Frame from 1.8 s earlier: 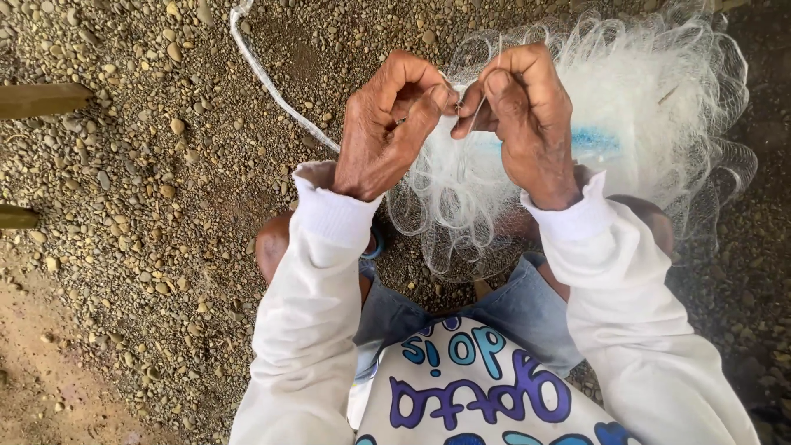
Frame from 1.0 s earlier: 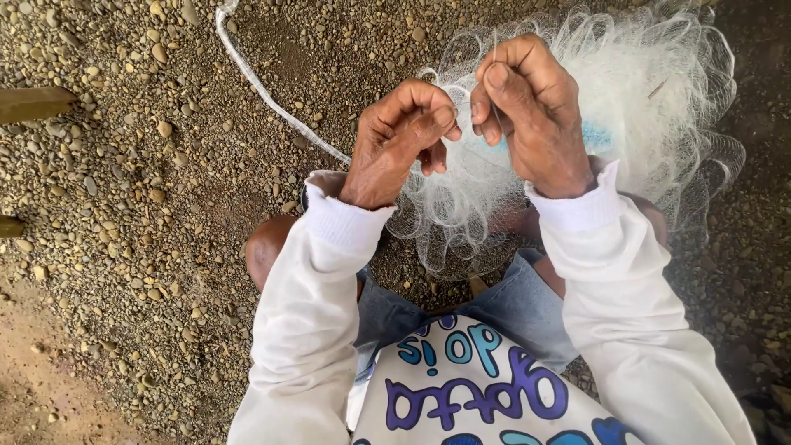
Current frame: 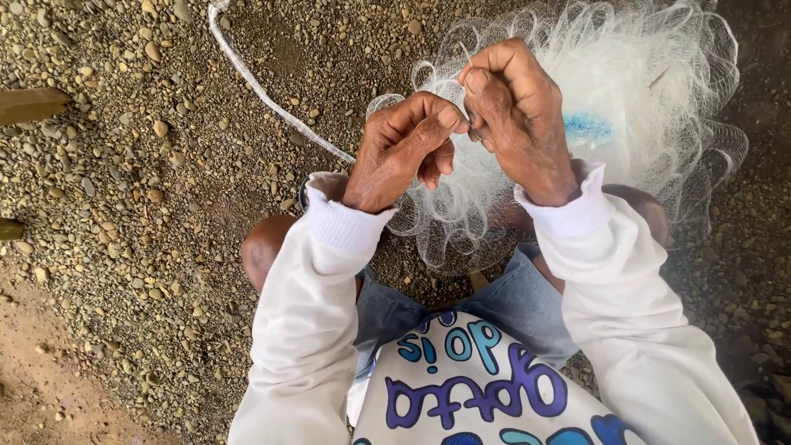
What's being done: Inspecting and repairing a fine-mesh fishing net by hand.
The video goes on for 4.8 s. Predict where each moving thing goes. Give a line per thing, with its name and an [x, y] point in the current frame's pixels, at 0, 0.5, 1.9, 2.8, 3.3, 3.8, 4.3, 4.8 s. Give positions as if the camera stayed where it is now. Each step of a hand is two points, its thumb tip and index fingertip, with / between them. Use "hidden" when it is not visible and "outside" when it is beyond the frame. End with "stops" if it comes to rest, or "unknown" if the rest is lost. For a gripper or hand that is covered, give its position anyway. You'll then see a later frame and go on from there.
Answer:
white fine-mesh fishing net: [575, 124] [580, 125] [565, 114] [583, 119] [587, 122] [584, 110] [567, 95] [567, 109]
thin pale threading needle: [471, 64] [479, 63] [463, 127] [473, 105] [471, 83] [463, 112] hidden hidden
left hand: [449, 112]/[461, 131] [461, 137]/[465, 135] [451, 126]/[456, 129] [441, 117]/[450, 124] [447, 121]/[452, 127] [443, 121]/[442, 128] [448, 131]/[452, 132] [446, 121]/[456, 132]
right hand: [473, 76]/[468, 80] [483, 71]/[480, 79] [463, 109]/[463, 117] [472, 92]/[465, 94] [476, 87]/[464, 89] [474, 116]/[464, 117] [475, 139]/[468, 139] [467, 143]/[460, 117]

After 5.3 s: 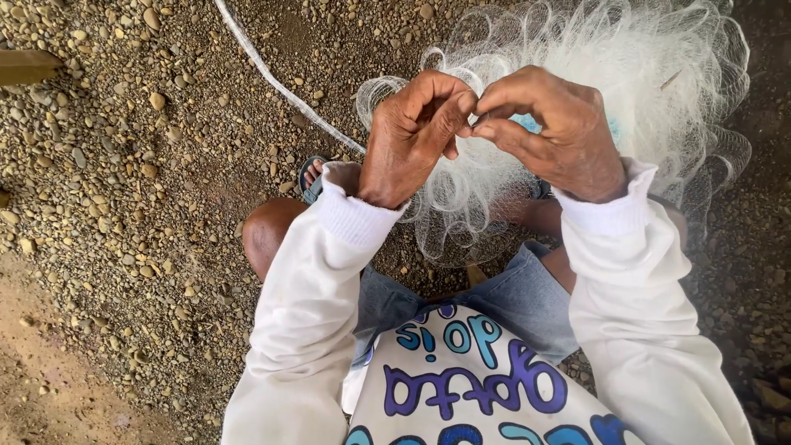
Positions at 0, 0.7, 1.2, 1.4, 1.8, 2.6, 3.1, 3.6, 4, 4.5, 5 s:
white fine-mesh fishing net: [606, 105] [589, 115] [618, 119] [635, 122] [638, 126] [607, 118] [637, 122] [559, 121] [604, 85] [601, 100] [618, 106]
thin pale threading needle: hidden hidden hidden [547, 47] hidden hidden hidden hidden hidden hidden [510, 84]
left hand: [467, 101]/[471, 108] [490, 116]/[490, 121] [476, 105]/[491, 127] [495, 136]/[496, 138] [495, 140]/[496, 143] [458, 96]/[460, 102] [466, 95]/[468, 99] [457, 90]/[462, 93] [450, 88]/[455, 89] [461, 98]/[464, 95] [476, 113]/[480, 113]
right hand: [478, 127]/[483, 104] [513, 71]/[506, 76] [544, 51]/[539, 63] [569, 37]/[561, 50] [579, 35]/[568, 45] [531, 64]/[528, 72] [514, 77]/[510, 69] [552, 61]/[544, 49] [486, 109]/[496, 112] [493, 95]/[495, 107] [501, 114]/[484, 93]

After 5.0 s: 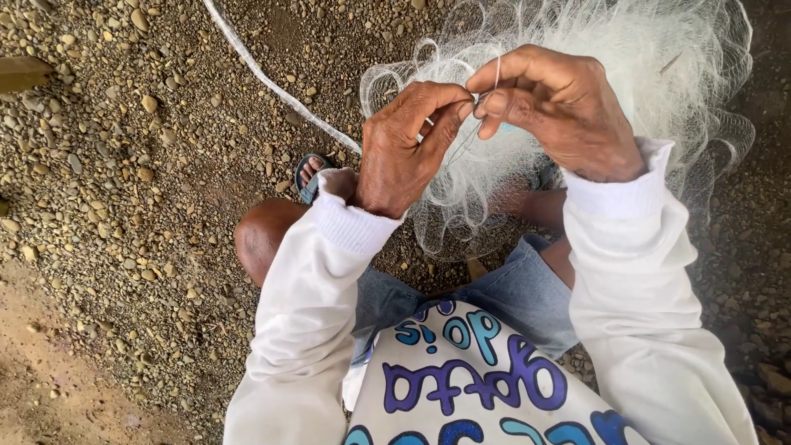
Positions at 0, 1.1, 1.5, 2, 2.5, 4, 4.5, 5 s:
white fine-mesh fishing net: [608, 96] [553, 113] [554, 117] [542, 125] [597, 109] [607, 107] [589, 109] [585, 110]
thin pale threading needle: [497, 77] hidden hidden [505, 80] [488, 102] [497, 114] [465, 104] [450, 76]
left hand: [463, 108]/[466, 108] [478, 110]/[484, 104] [467, 114]/[473, 102] [453, 98]/[451, 99] [429, 95]/[436, 88] [471, 114]/[469, 90] [447, 94]/[453, 84] [442, 91]/[445, 80]
right hand: [488, 108]/[471, 86] [536, 50]/[535, 53] [530, 77]/[524, 69] [511, 81]/[503, 81] [489, 96]/[483, 96] [493, 97]/[486, 99] [498, 102]/[467, 93] [468, 109]/[465, 104]

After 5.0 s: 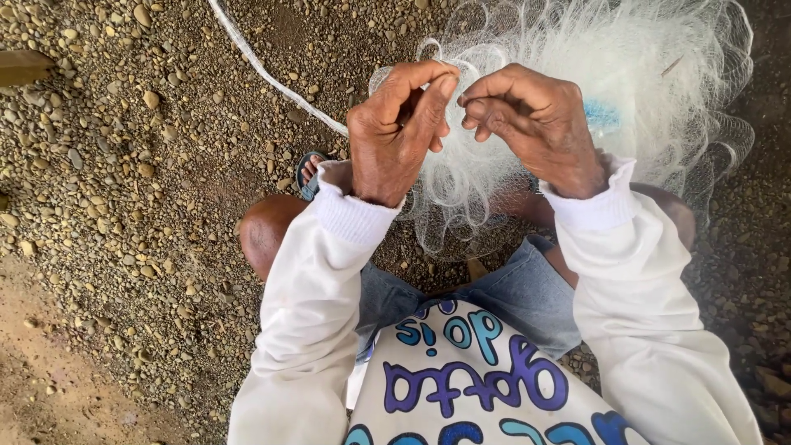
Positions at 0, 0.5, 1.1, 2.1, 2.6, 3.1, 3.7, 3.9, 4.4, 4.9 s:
white fine-mesh fishing net: [588, 109] [611, 110] [595, 109] [599, 110] [625, 115] [635, 116] [623, 113] [617, 114] [543, 114] [530, 121]
thin pale threading needle: [455, 74] [475, 90] hidden hidden hidden hidden hidden hidden [521, 77] [512, 90]
left hand: [447, 89]/[451, 78] [483, 110]/[486, 100] [479, 105]/[491, 87] [480, 106]/[486, 91] [486, 127]/[491, 118] [474, 102]/[481, 102] [459, 87]/[471, 95] [460, 89]/[471, 94] [439, 74]/[452, 66] [434, 76]/[445, 78]
right hand: [472, 108]/[469, 103] [486, 89]/[477, 77] [512, 67]/[508, 62] [517, 56]/[518, 58] [556, 33]/[552, 33] [574, 29]/[564, 36] [545, 49]/[544, 52] [534, 49]/[531, 53] [541, 54]/[541, 47] [528, 68]/[524, 67]

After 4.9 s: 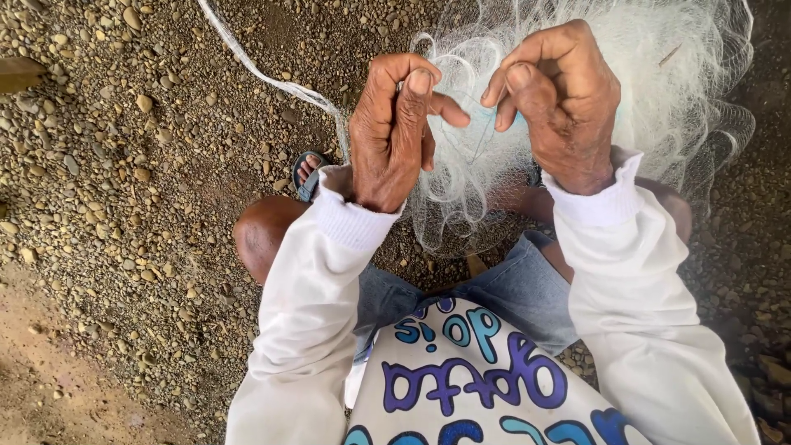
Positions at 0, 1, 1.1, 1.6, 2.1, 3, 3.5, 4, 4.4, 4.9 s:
white fine-mesh fishing net: [519, 121] [544, 113] [544, 112] [554, 113] [559, 117] [559, 116] [562, 115] [556, 113] [595, 70] [602, 100]
thin pale threading needle: [501, 89] [523, 53] [530, 55] [586, 40] [592, 43] [593, 45] [609, 37] hidden hidden hidden
left hand: [419, 79]/[432, 79] [448, 83]/[459, 89] [442, 76]/[455, 86] [437, 77]/[448, 80] [438, 77]/[448, 81] [441, 82]/[451, 76] [441, 79]/[453, 78] [439, 82]/[444, 73] [449, 88]/[455, 81] [459, 92]/[465, 88]
right hand: [516, 67]/[513, 65] [558, 46]/[541, 39] [556, 51]/[545, 40] [590, 49]/[556, 40] [591, 60]/[579, 42] [585, 56]/[576, 42] [604, 43]/[590, 31] [497, 89]/[498, 102] [493, 92]/[488, 106] [468, 88]/[481, 93]

